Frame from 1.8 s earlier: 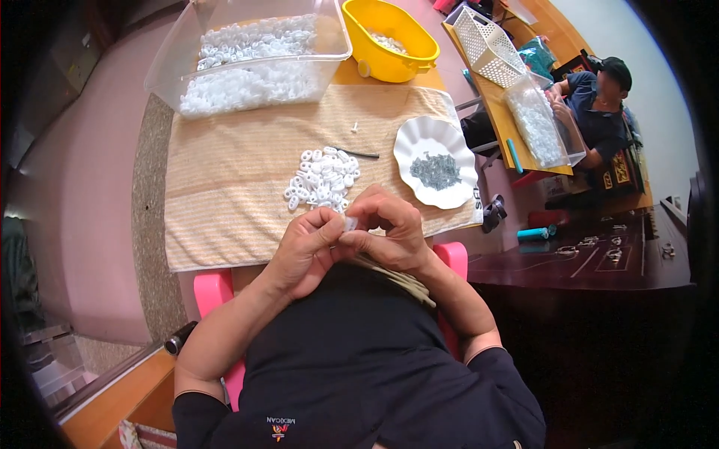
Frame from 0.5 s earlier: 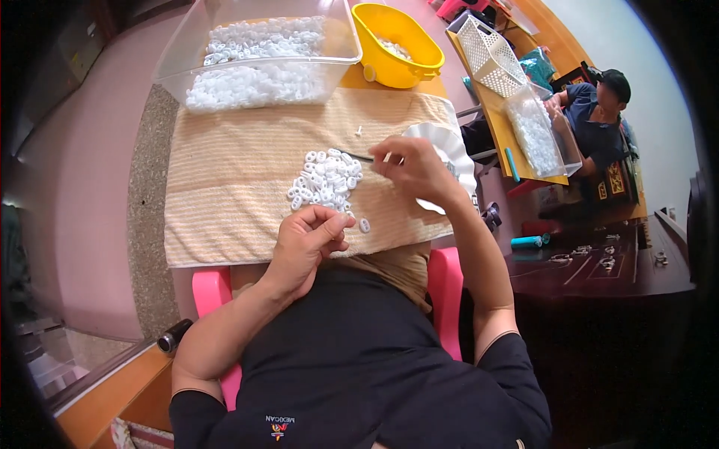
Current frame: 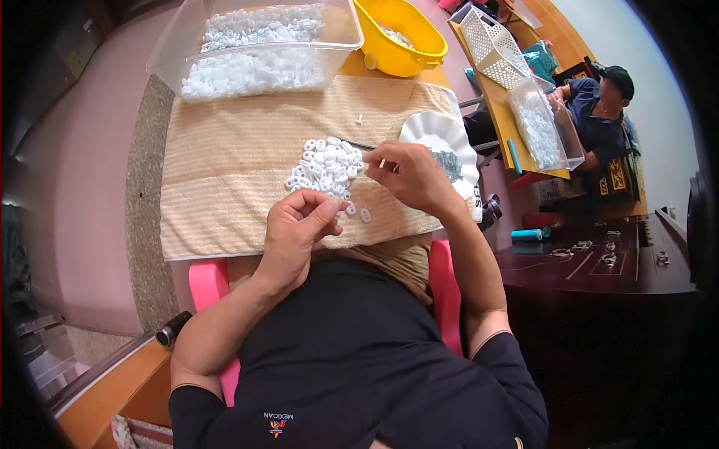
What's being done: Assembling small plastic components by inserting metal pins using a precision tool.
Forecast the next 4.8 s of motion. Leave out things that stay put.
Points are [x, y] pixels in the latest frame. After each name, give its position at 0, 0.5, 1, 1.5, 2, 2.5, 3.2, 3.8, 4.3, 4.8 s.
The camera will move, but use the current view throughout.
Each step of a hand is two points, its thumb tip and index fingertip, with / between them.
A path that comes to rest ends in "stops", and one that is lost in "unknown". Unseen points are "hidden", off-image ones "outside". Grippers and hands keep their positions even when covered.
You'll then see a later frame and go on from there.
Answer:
small white plastic insert: [366, 165] [373, 172] [379, 179] [369, 182] [359, 187] [352, 189] [341, 193] [342, 204] stops
right hand: [375, 170]/[372, 160] [389, 181]/[387, 173] [390, 181]/[388, 175] [388, 182]/[386, 180] [369, 193]/[368, 185] [350, 194]/[354, 193] [349, 195]/[344, 186] [347, 212]/[344, 199] [375, 200]/[377, 190] [388, 179]/[386, 172]

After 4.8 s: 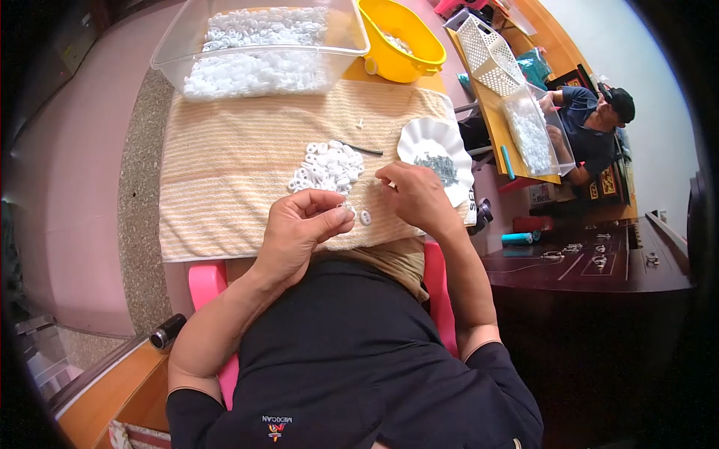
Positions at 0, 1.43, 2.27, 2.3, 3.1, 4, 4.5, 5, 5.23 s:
right hand: [387, 183]/[384, 176] [360, 213]/[359, 206] [360, 208]/[354, 206] [360, 208]/[354, 206] [359, 210]/[355, 209] [354, 213]/[352, 220] [361, 208]/[356, 212] [362, 188]/[360, 173] [357, 182]/[357, 170]

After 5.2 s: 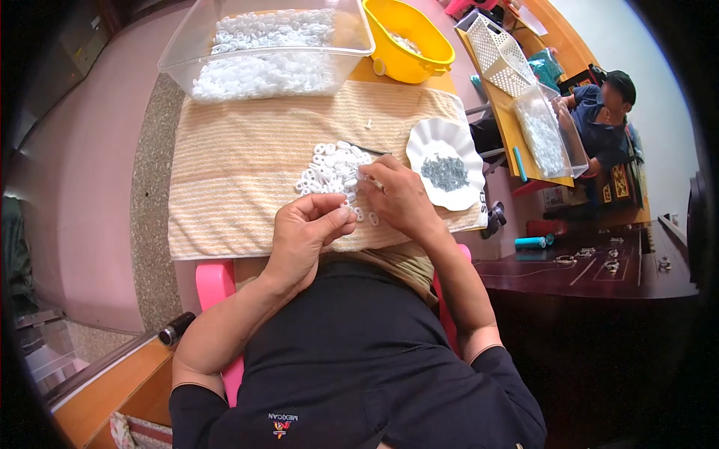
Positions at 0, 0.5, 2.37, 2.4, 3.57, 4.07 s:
right hand: [365, 183]/[365, 171] [373, 181]/[373, 173] [381, 185]/[374, 174] [381, 184]/[374, 173] [388, 201]/[382, 192] [382, 199]/[376, 187]

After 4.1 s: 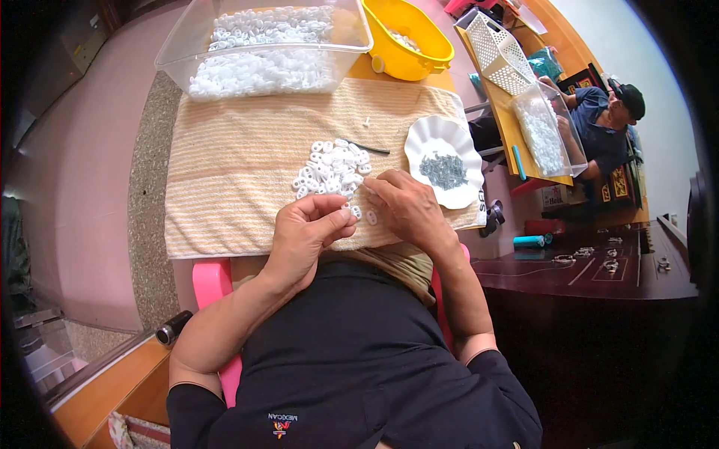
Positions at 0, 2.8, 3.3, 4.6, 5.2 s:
small white plastic insert: [347, 208] [351, 213] [353, 213] [361, 212] [362, 217]
right hand: [381, 198]/[374, 185] [370, 215]/[359, 197] [368, 219]/[356, 202] [372, 219]/[359, 199] [373, 227]/[359, 207]

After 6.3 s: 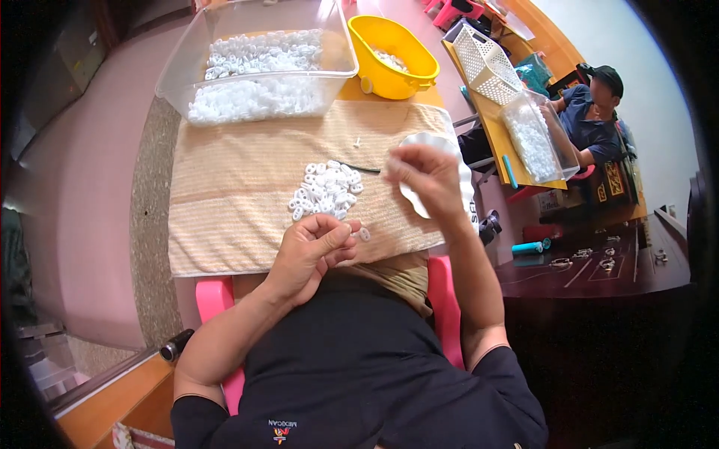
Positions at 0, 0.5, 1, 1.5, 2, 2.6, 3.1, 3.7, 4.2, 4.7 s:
small white plastic insert: hidden hidden hidden hidden hidden [346, 201] [357, 194] [345, 221] [350, 230] [346, 228]
left hand: [344, 227]/[344, 231] [339, 223]/[336, 227] [332, 219]/[332, 222] [327, 216]/[327, 218] [324, 212]/[322, 214] [326, 215]/[324, 217] [329, 216]/[327, 217] [338, 224]/[339, 221] [341, 229]/[343, 225] [342, 232]/[340, 227]
right hand: [392, 165]/[390, 157] [409, 86]/[409, 78] [369, 191]/[367, 181] [362, 206]/[358, 196] [355, 214]/[351, 203] [363, 209]/[356, 198] [362, 199]/[361, 195] [352, 224]/[348, 222] [362, 230]/[360, 222] [434, 165]/[430, 158]

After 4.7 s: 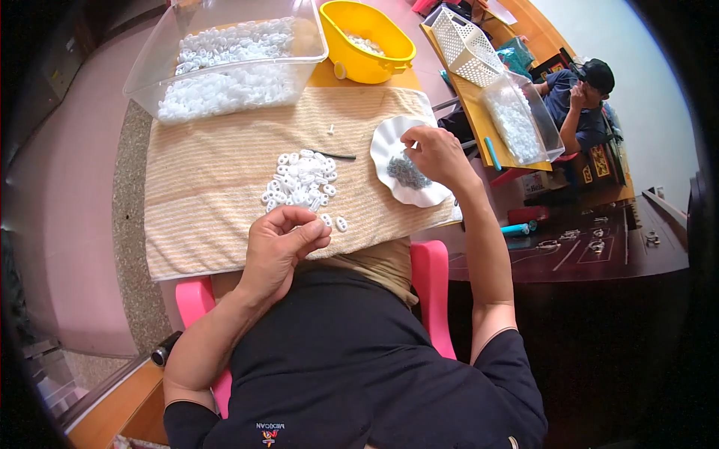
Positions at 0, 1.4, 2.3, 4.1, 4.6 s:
tiny metal pin: hidden [342, 212] hidden [328, 215] [326, 217]
right hand: [412, 149]/[408, 142] [351, 205]/[372, 199] [335, 227]/[328, 218] [334, 216]/[331, 217] [335, 217]/[331, 218]

